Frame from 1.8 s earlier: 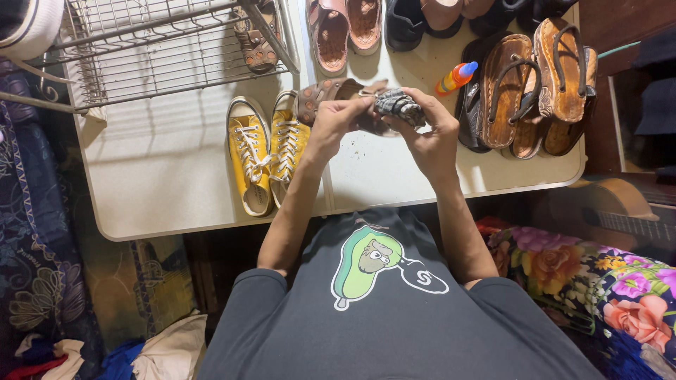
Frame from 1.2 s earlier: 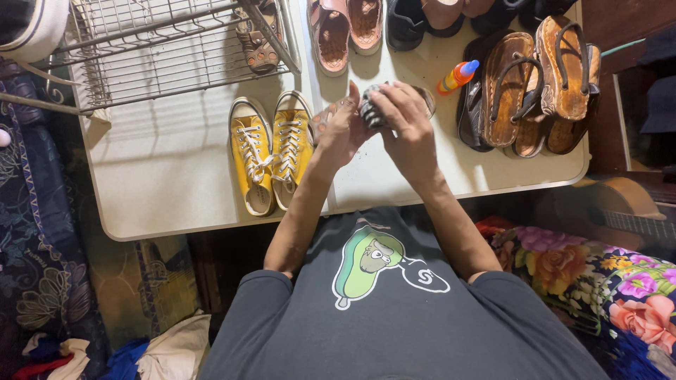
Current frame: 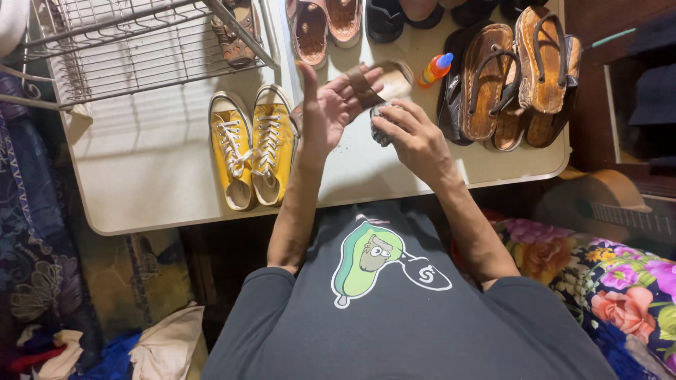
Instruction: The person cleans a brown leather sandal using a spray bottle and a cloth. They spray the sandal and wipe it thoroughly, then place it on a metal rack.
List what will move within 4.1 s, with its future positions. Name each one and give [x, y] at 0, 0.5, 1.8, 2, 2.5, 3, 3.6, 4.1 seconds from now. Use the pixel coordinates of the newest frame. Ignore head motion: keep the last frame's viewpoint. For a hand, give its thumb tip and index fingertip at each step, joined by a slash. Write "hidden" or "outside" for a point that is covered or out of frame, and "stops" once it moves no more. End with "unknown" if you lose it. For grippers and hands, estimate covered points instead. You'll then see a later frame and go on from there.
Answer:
grey checkered cloth bundle: [383, 122] [392, 114] [379, 103] [398, 57] [370, 100] [371, 89] [380, 78] [371, 103]
left hand: [296, 67]/[366, 64] [302, 69]/[360, 59] [280, 72]/[342, 58] [279, 74]/[348, 56] [271, 95]/[325, 76] [278, 104]/[336, 76] [314, 107]/[357, 66] [314, 116]/[359, 64]
right hand: [393, 131]/[375, 116] [394, 123]/[390, 100] [376, 100]/[393, 76] [398, 73]/[410, 53] [371, 105]/[379, 78] [362, 104]/[364, 73] [376, 96]/[379, 64] [377, 105]/[380, 73]

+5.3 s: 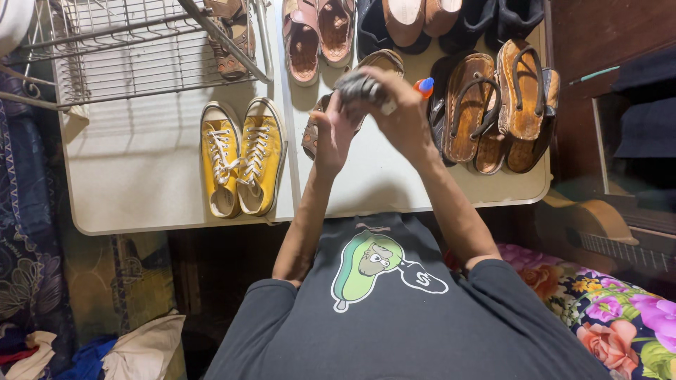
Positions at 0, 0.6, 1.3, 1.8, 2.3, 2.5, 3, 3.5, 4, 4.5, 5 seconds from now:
grey checkered cloth bundle: [361, 90] [367, 80] [385, 79] [384, 82] [378, 88] [387, 85] [390, 82] [381, 96] [404, 95] [384, 100] [376, 103]
left hand: [311, 114]/[357, 82] [324, 125]/[355, 81] [339, 132]/[361, 93] [371, 141]/[365, 102] [381, 151]/[369, 109] [387, 156]/[367, 112] [396, 175]/[374, 121] [394, 181]/[374, 114] [388, 182]/[375, 114] [384, 179]/[377, 115] [382, 185]/[375, 140]
right hand: [361, 104]/[366, 70] [363, 96]/[374, 60] [370, 93]/[381, 60] [371, 96]/[381, 65] [368, 106]/[375, 75] [372, 97]/[384, 64] [369, 104]/[383, 66] [371, 108]/[386, 75] [382, 109]/[400, 83] [378, 117]/[376, 86] [377, 113]/[370, 80]

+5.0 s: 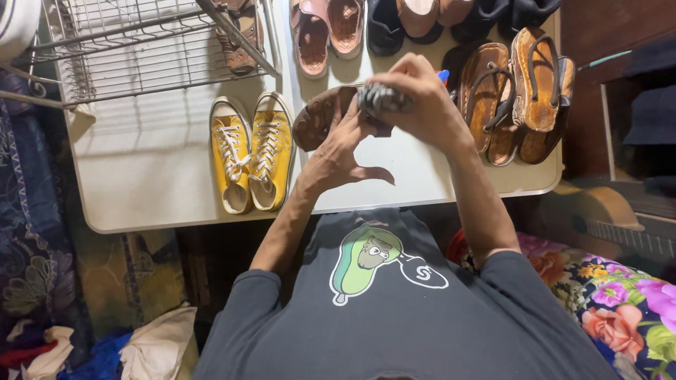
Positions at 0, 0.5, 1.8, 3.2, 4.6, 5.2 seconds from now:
brown leather sandal: [349, 112] [353, 119] [349, 117] [347, 116] [356, 96] [346, 103]
grey checkered cloth bundle: [382, 99] [388, 95] [406, 91] [388, 101] [400, 67] [387, 90]
left hand: [390, 183]/[381, 137] [386, 182]/[372, 141] [378, 178]/[360, 149] [317, 102]/[348, 107] [364, 109]/[366, 82] [364, 128]/[364, 103]
right hand: [383, 109]/[376, 76] [376, 107]/[374, 68] [424, 82]/[405, 80] [401, 94]/[387, 87] [398, 80]/[404, 51] [392, 90]/[392, 58]

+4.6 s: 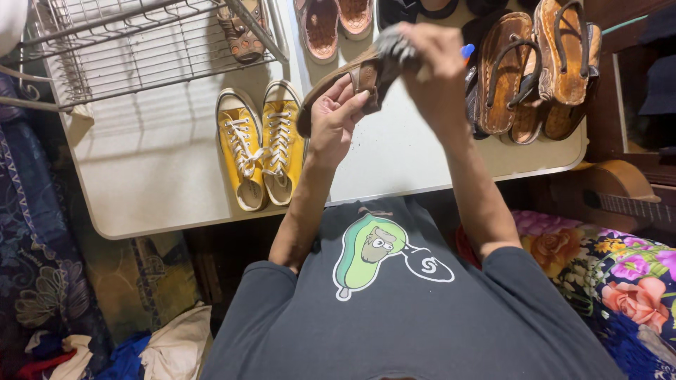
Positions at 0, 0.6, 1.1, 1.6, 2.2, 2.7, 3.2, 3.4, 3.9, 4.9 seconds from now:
brown leather sandal: [354, 84] [344, 92] [353, 101] [368, 105] [367, 92] [364, 79] [363, 81] [362, 86] [374, 95] [354, 71]
grey checkered cloth bundle: [397, 51] [385, 76] [384, 100] [399, 101] [387, 108] [392, 77] [408, 38] [382, 77] [414, 42] [373, 83]
left hand: [362, 98]/[363, 69] [364, 118]/[362, 91] [380, 123]/[384, 100] [388, 127]/[394, 102] [385, 112]/[381, 80] [383, 111]/[373, 73] [377, 113]/[366, 74] [376, 112]/[364, 75] [371, 118]/[370, 86] [352, 95]/[356, 64]
right hand: [396, 64]/[401, 34] [390, 76]/[389, 42] [392, 99]/[370, 78] [409, 103]/[373, 94] [393, 105]/[372, 83] [399, 93]/[381, 71] [400, 61]/[400, 26] [391, 81]/[379, 49] [401, 51]/[415, 10] [372, 102]/[371, 71]

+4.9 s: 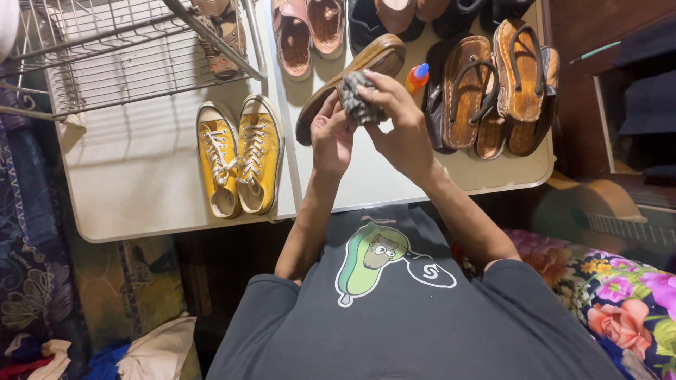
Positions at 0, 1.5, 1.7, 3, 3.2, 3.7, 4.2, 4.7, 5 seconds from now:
brown leather sandal: [344, 87] [336, 74] [330, 77] [324, 74] [334, 82] [335, 90] [338, 97] [350, 90] [354, 88]
grey checkered cloth bundle: [361, 98] [356, 91] [365, 83] [383, 67] [354, 84] [364, 84] [378, 63] [382, 60] [398, 50]
left hand: [342, 109]/[347, 80] [303, 101]/[332, 67] [298, 100]/[324, 65] [276, 100]/[310, 66] [282, 102]/[313, 68] [275, 109]/[320, 82] [281, 109]/[325, 86] [325, 102]/[340, 82] [329, 102]/[343, 79]
right hand: [361, 115]/[359, 87] [366, 103]/[358, 75] [370, 97]/[364, 71] [372, 84]/[378, 55] [363, 98]/[365, 68] [363, 97]/[367, 67] [368, 82]/[378, 52] [377, 78]/[391, 49] [390, 79]/[403, 52]

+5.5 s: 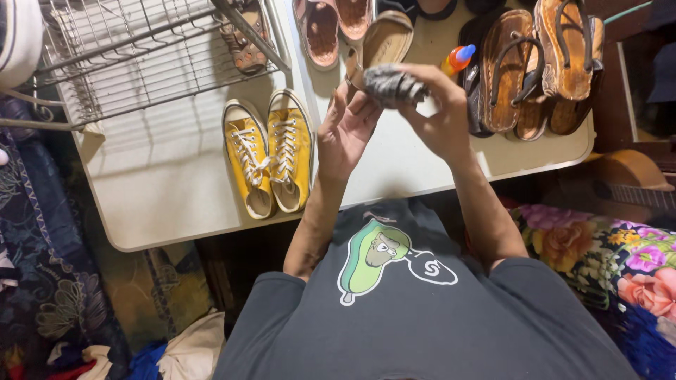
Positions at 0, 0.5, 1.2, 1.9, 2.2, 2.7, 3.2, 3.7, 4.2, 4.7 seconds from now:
brown leather sandal: [364, 76] [363, 76] [363, 82] [364, 89] [365, 89] [364, 87] [364, 97] [377, 94] [365, 85] [376, 96]
grey checkered cloth bundle: [394, 87] [411, 81] [387, 82] [396, 72] [394, 72] [394, 80] [388, 88] [384, 114] [401, 99] [418, 73]
left hand: [333, 94]/[356, 67] [337, 111]/[345, 62] [360, 125]/[350, 71] [376, 135]/[352, 75] [367, 127]/[352, 76] [376, 132]/[354, 75] [392, 142]/[366, 87] [322, 92]/[375, 87] [333, 127]/[368, 82] [319, 128]/[376, 88]
right hand: [397, 95]/[410, 56] [401, 89]/[410, 56] [384, 97]/[387, 63] [387, 87]/[399, 48] [388, 81]/[399, 45] [379, 106]/[385, 57] [390, 94]/[383, 81] [387, 123]/[380, 98] [393, 110]/[399, 80] [404, 89]/[411, 57]

